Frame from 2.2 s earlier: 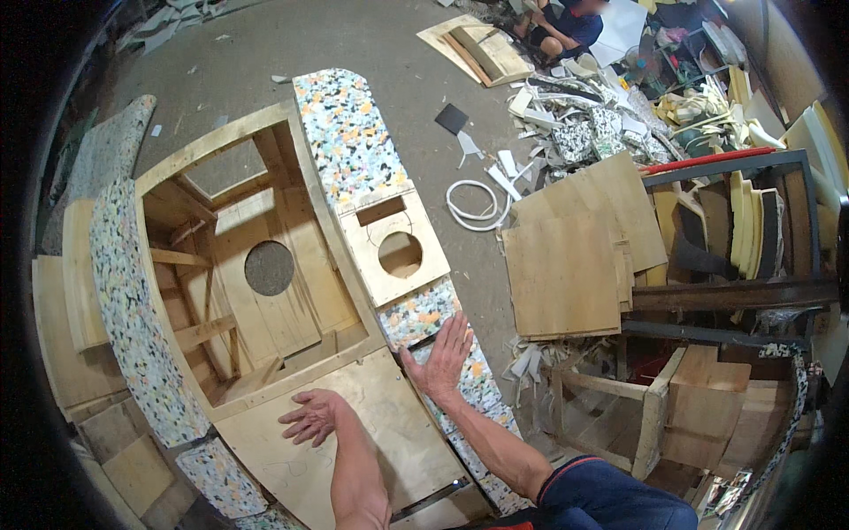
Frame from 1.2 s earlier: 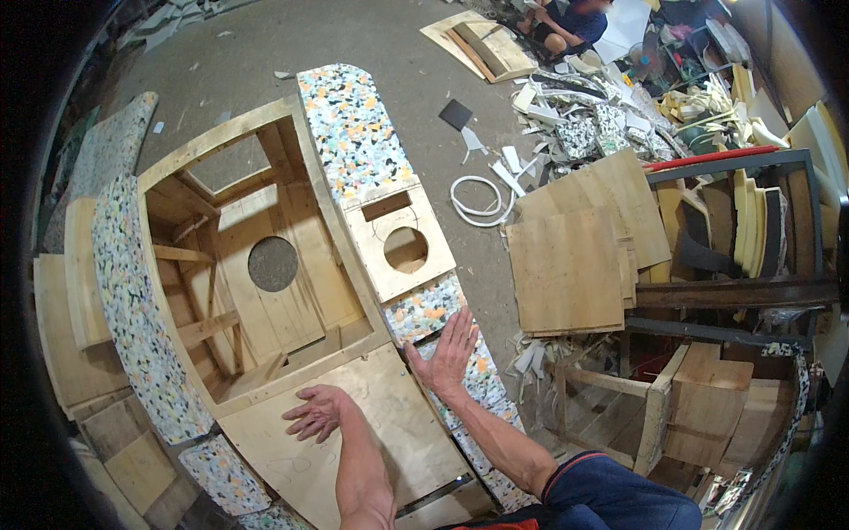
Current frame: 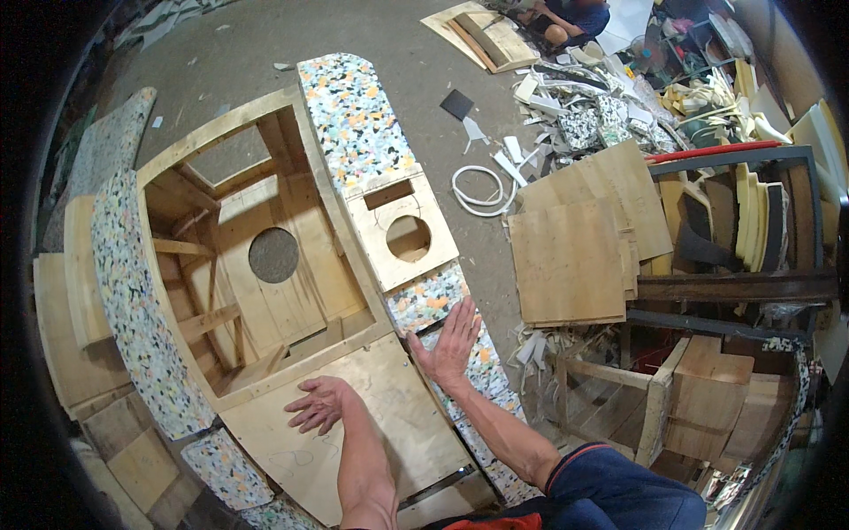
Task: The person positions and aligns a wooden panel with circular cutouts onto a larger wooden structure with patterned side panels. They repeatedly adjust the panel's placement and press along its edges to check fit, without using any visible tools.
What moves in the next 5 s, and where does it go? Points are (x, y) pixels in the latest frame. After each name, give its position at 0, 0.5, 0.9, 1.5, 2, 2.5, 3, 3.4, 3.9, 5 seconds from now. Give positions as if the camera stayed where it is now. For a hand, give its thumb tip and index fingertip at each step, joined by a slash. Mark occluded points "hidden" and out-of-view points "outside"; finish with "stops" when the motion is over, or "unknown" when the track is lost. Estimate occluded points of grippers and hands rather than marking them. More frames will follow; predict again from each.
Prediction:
right hand: (410, 335)/(461, 304) (411, 335)/(460, 305) (415, 334)/(462, 301) (417, 333)/(464, 301) (414, 333)/(462, 303) (411, 334)/(460, 305) (413, 335)/(463, 303) (413, 335)/(463, 303) (415, 335)/(461, 302) (349, 199)/(372, 176)

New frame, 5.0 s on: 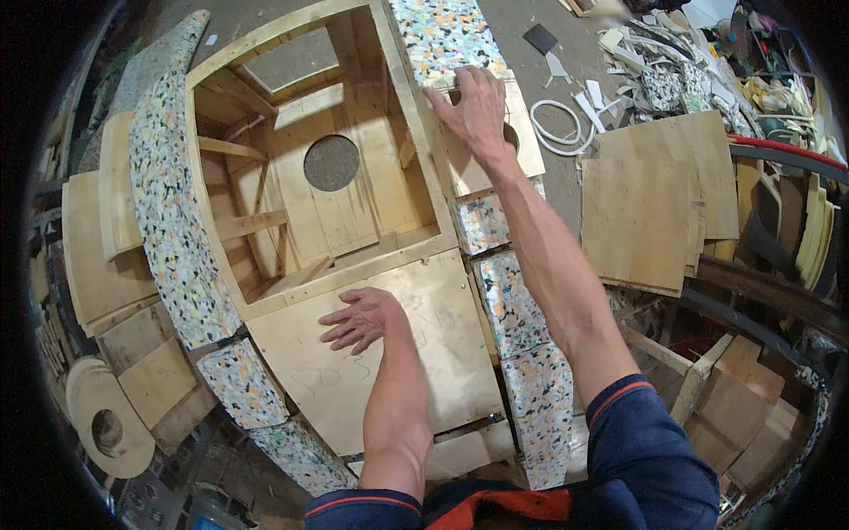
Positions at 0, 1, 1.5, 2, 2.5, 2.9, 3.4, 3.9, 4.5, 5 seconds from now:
right hand: (429, 95)/(457, 77) (430, 72)/(446, 70) (473, 63)/(488, 66) (444, 70)/(457, 73) (457, 65)/(467, 66) (492, 95)/(518, 73) (471, 140)/(518, 116) stops

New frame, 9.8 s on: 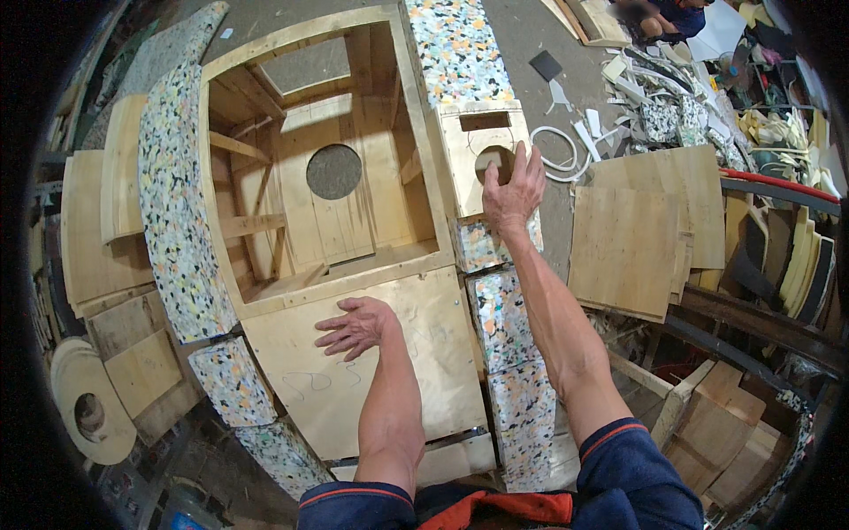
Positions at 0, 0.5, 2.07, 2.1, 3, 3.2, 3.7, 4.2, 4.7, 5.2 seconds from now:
right hand: (492, 168)/(522, 143) (492, 168)/(522, 143) (493, 206)/(539, 182) (494, 207)/(539, 183) (402, 291)/(415, 259) (403, 251)/(426, 219) (395, 208)/(420, 181) (395, 210)/(414, 189) (394, 205)/(415, 185) (402, 209)/(418, 189)

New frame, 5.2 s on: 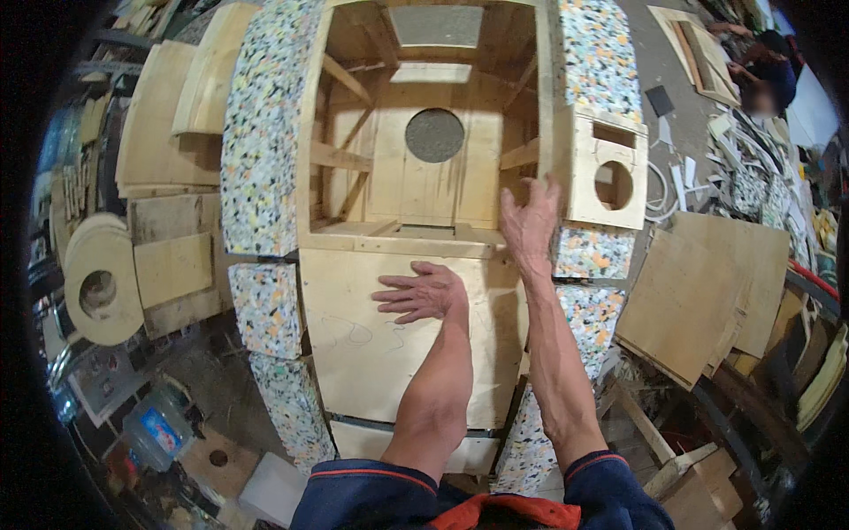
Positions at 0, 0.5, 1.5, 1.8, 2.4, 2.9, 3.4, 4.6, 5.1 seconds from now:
right hand: (509, 191)/(530, 178) (495, 207)/(518, 194) (583, 235)/(644, 217) (572, 236)/(618, 207) (594, 225)/(639, 212) (595, 223)/(643, 215) (607, 219)/(660, 222) (600, 233)/(642, 218) (608, 233)/(638, 217)

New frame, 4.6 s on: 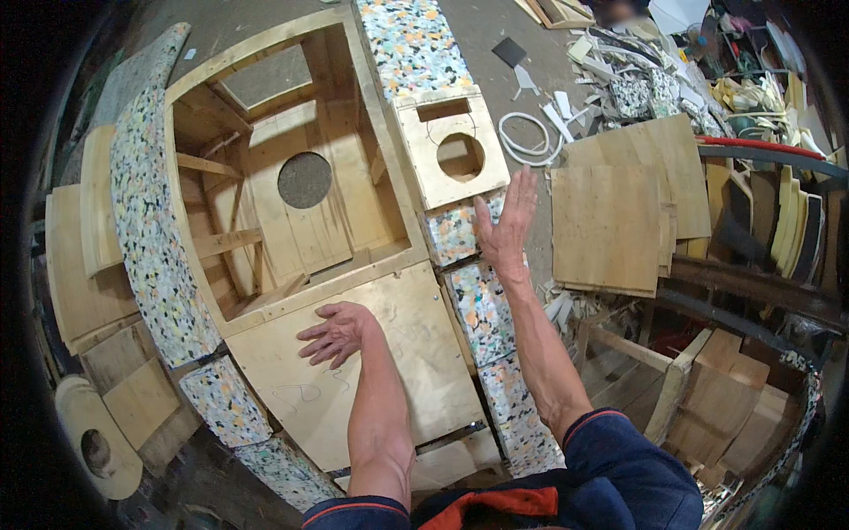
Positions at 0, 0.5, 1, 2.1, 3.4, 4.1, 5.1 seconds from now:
right hand: (475, 204)/(510, 172) (483, 201)/(505, 173) (454, 210)/(502, 169) (450, 238)/(490, 213) stops

